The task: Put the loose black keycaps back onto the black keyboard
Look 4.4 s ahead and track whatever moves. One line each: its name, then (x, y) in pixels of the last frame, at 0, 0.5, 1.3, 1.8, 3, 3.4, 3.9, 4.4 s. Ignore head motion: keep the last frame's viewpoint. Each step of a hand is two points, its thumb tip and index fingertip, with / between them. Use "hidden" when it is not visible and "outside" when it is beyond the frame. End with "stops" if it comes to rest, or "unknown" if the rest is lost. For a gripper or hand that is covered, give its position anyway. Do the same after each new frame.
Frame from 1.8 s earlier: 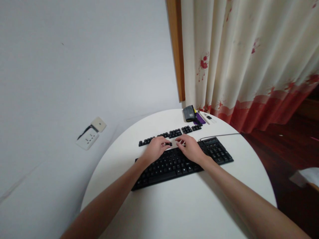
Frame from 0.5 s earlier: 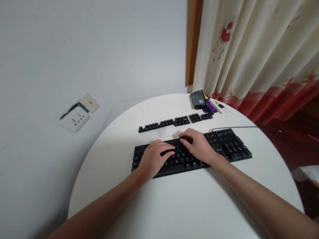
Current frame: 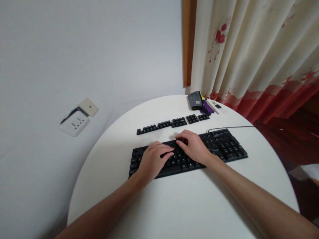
black keycap: (177, 139) (178, 140) (178, 141) (177, 141) (177, 141) (178, 140) (177, 149) (177, 150)
right hand: (178, 141)/(175, 140) (178, 142)/(175, 140) (178, 143)/(176, 142) (178, 143)/(176, 141) (178, 143)/(176, 142) (179, 142)/(176, 141) (179, 150)/(176, 149) (179, 152)/(177, 151)

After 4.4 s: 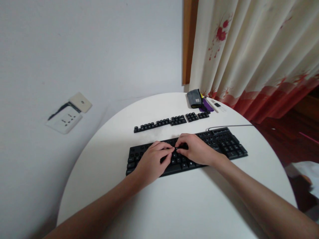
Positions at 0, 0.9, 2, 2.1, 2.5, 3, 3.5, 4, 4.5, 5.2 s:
left hand: (170, 153)/(178, 151) (171, 155)/(179, 151) (171, 154)/(176, 155) (171, 154)/(176, 155) (170, 153)/(176, 155) (170, 154)/(176, 155) (170, 154)/(176, 153) (166, 155)/(176, 154) (169, 155)/(179, 151) (177, 165)/(181, 151)
right hand: (178, 151)/(177, 149) (178, 150)/(176, 149) (180, 153)/(178, 154) (181, 153)/(178, 155) (181, 152)/(179, 153) (182, 155)/(180, 155) (181, 153)/(179, 154) (183, 151)/(177, 154) (184, 146)/(177, 150) (184, 145)/(178, 148)

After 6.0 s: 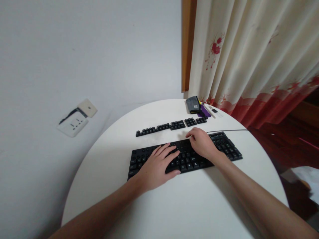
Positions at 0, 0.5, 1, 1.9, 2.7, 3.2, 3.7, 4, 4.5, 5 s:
black keycap: (172, 128) (172, 128) (172, 128) (175, 128) (175, 133) (175, 137) (176, 142) (177, 142) (182, 151) (181, 151)
black keycap: (176, 127) (176, 127) (176, 127) (178, 127) (178, 133) (180, 136) (180, 139) (180, 139) (186, 138) (186, 143)
left hand: (178, 171)/(180, 153) (178, 171)/(181, 154) (169, 149)/(173, 141) (178, 133)/(177, 128) (179, 136)/(178, 132) (180, 138)/(184, 137) (177, 144)/(182, 142) (177, 145)/(181, 142) (182, 151)/(184, 152) (182, 152)/(184, 154)
right hand: (193, 137)/(187, 138) (194, 138)/(189, 141) (193, 138)/(189, 141) (193, 138)/(189, 141) (193, 134)/(188, 136) (181, 138)/(182, 138) (179, 143)/(180, 142) (182, 139)/(179, 140) (186, 140)/(184, 140) (187, 145)/(185, 146)

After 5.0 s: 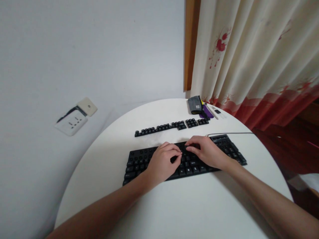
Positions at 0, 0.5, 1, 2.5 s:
black keycap: (186, 146) (185, 149) (185, 152) (186, 154)
right hand: (188, 148)/(185, 148) (187, 150)/(184, 151) (186, 152)/(185, 153) (190, 154)/(186, 156)

